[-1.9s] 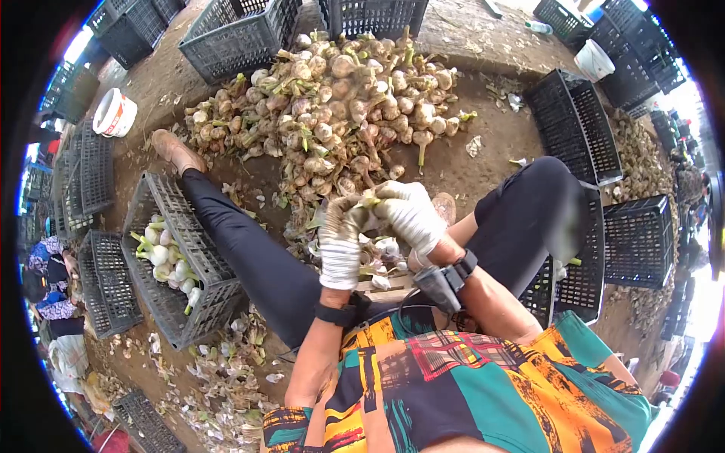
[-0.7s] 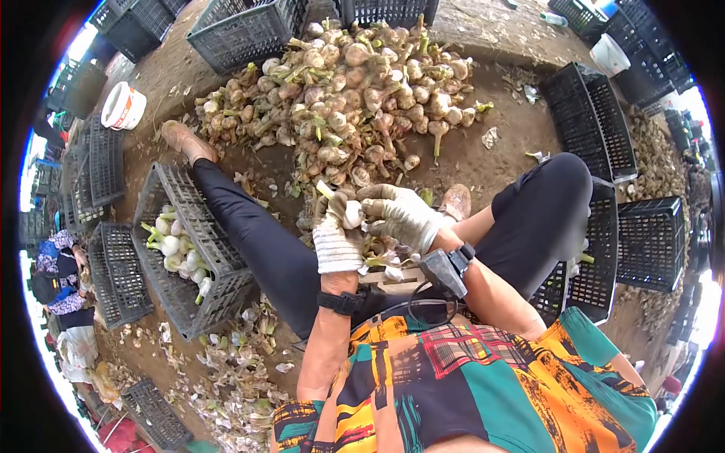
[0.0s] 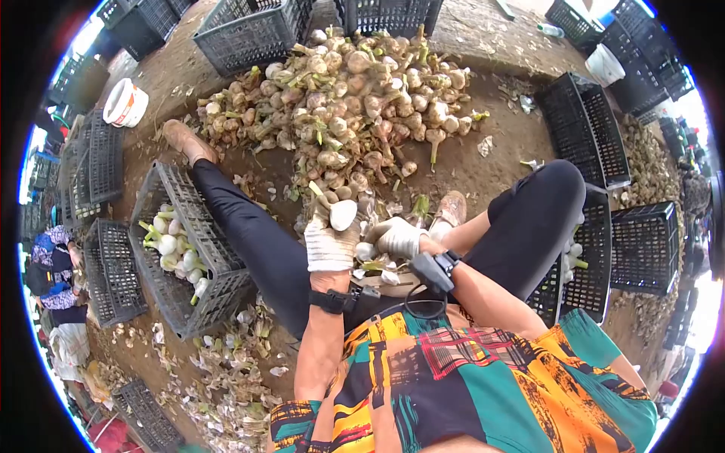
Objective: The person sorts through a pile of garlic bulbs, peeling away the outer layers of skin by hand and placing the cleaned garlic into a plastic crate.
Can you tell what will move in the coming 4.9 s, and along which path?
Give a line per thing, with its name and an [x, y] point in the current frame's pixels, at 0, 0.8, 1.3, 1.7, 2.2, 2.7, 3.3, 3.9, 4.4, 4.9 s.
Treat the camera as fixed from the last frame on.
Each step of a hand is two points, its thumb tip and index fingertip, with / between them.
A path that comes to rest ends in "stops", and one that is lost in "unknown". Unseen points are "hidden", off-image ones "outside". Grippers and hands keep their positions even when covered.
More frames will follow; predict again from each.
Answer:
garlic bulb: [409, 168] [409, 168] [393, 176] [360, 193] [372, 198] [356, 207] [352, 211] [353, 212] [364, 210] [352, 215]
left hand: [318, 197]/[331, 200] [336, 201]/[345, 205] [333, 201]/[345, 204] [362, 197]/[354, 179] [375, 199]/[369, 181] [334, 194]/[354, 203] [357, 197]/[362, 195] [341, 193]/[351, 194] [366, 203]/[365, 200] [357, 202]/[349, 198]
right hand: [378, 246]/[368, 236] [561, 161]/[565, 142] [388, 174]/[389, 171] [378, 176]/[372, 174] [394, 194]/[385, 187] [374, 212]/[368, 206] [367, 225]/[368, 217] [365, 199]/[362, 192] [368, 207]/[369, 196] [360, 216]/[364, 198]

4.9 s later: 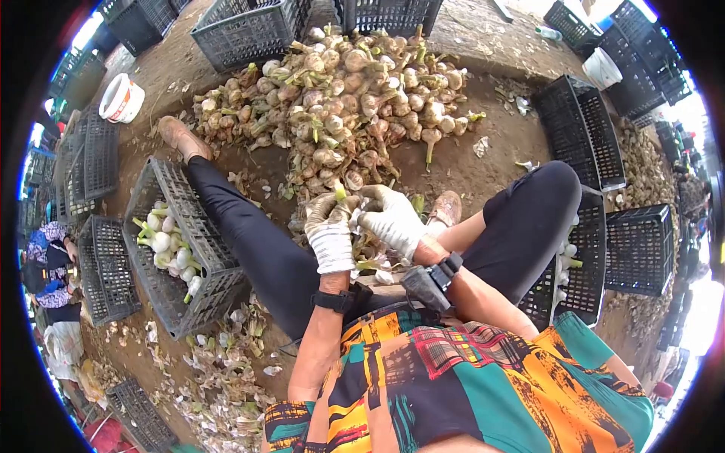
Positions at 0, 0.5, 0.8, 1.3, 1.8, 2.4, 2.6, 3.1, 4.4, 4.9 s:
garlic bulb: [348, 213] [324, 212] [334, 212] [360, 204] [353, 208] hidden hidden hidden hidden hidden
large garlic bulb: hidden hidden hidden hidden hidden hidden [435, 105] [388, 161] [348, 220] [352, 222]
left hand: [353, 200]/[345, 196] [296, 194]/[316, 193] [306, 195]/[323, 195] [337, 193]/[349, 192] [334, 197]/[346, 201] [371, 189]/[377, 194] [346, 196]/[352, 201] [350, 182]/[365, 183] [321, 198]/[358, 210] [325, 193]/[354, 209]
right hand: [356, 214]/[360, 196] [368, 249]/[357, 239] [363, 260]/[363, 253] [368, 204]/[363, 182] [374, 219]/[366, 191] [499, 115]/[503, 100] [429, 114]/[435, 93] [386, 155]/[387, 148] [375, 207]/[367, 201] [385, 220]/[374, 217]

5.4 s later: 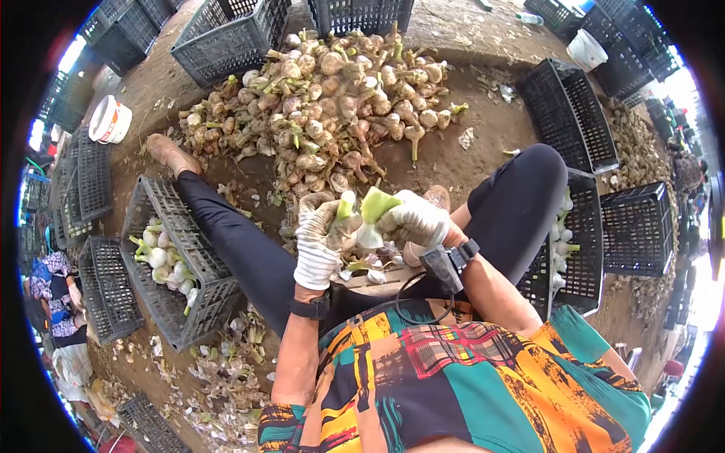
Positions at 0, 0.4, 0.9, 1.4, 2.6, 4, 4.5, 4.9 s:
large garlic bulb: [343, 226] [349, 227] [318, 206] [310, 201] hidden hidden hidden hidden
garlic bulb with stalk: [415, 133] [415, 133] [415, 133] [415, 133] [339, 198] [339, 205] [342, 215] [332, 222]
left hand: [358, 220]/[349, 207] [321, 208]/[335, 205] [289, 200]/[303, 203] [283, 198]/[289, 196] [342, 195]/[323, 180] [327, 195]/[335, 194] [349, 212]/[345, 202] [337, 208]/[341, 205]
right hand: [382, 231]/[372, 229] [375, 222]/[374, 215] [380, 196]/[377, 186] [368, 213]/[370, 208] [348, 168]/[343, 167] [362, 208]/[354, 207] [358, 227]/[352, 224] [378, 213]/[375, 210]

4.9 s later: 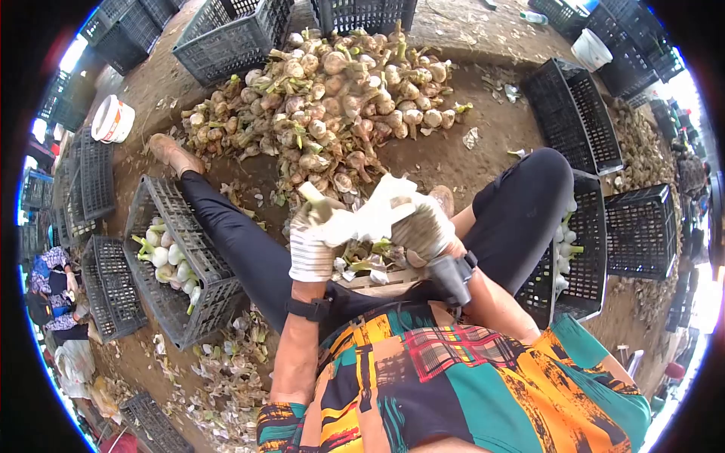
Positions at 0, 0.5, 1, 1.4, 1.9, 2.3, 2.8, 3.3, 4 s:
garlic bulb with stalk: [335, 223] [327, 205] [334, 212] [310, 206] hidden hidden hidden hidden hidden
garlic bulb: [413, 118] [413, 118] [413, 118] [413, 118] [413, 115] [341, 169] [330, 208] [345, 211] [339, 213]
left hand: [340, 211]/[343, 207] [303, 207]/[306, 200] [319, 198]/[316, 200] [285, 195]/[283, 197] [242, 183]/[237, 184] [327, 174]/[349, 168] [333, 204]/[324, 186] [329, 206]/[336, 196] [323, 198]/[335, 199]
right hand: [380, 216]/[377, 213] [375, 246]/[369, 244] [342, 208]/[337, 191] [361, 206]/[360, 200] [410, 109]/[414, 112] [353, 171]/[357, 155] [349, 189]/[343, 185] [363, 203]/[356, 197] [361, 201]/[356, 198]

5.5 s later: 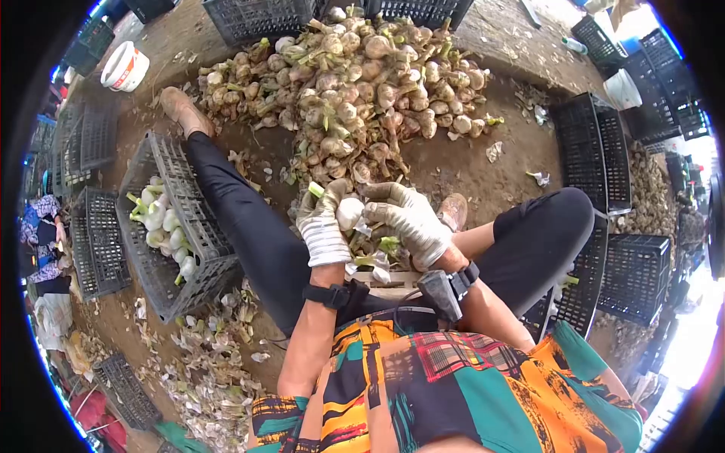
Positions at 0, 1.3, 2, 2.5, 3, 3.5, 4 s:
garlic bulb: [349, 212] [371, 212] [601, 192] hidden hidden hidden hidden
garlic bulb with long stalk: hidden hidden hidden [437, 119] [360, 204] [387, 196] [365, 203]
left hand: [334, 184]/[332, 183] [372, 194]/[360, 199] [378, 185]/[380, 186] [347, 199]/[350, 199] [343, 188]/[356, 182] [394, 202]/[378, 170] [383, 212]/[347, 182]
right hand: [369, 205]/[365, 195] [387, 217]/[382, 196] [594, 192]/[605, 173] [417, 122]/[417, 115] [370, 210]/[365, 180] [415, 185]/[399, 178] [390, 184]/[371, 181]

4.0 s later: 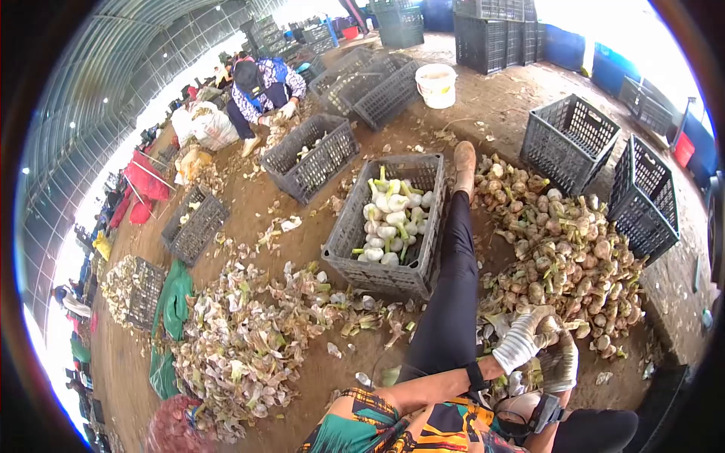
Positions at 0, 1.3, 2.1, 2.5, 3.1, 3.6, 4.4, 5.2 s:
garlic bulb with long stalk: [548, 330] [532, 333] [531, 328] [530, 329] [536, 330] [526, 330] [521, 328] [542, 344]
left hand: [555, 340]/[552, 311] [533, 312]/[539, 333] [530, 307]/[532, 313] [534, 317]/[534, 320] [537, 312]/[539, 316] [529, 316]/[530, 316] [523, 310]/[522, 311] [544, 329]/[550, 329]
right hand: [566, 330]/[557, 322] [546, 341]/[545, 332] [553, 347]/[551, 339] [542, 336]/[546, 327] [524, 355]/[524, 349] [534, 331]/[537, 327] [533, 338]/[533, 330] [541, 343]/[557, 323]

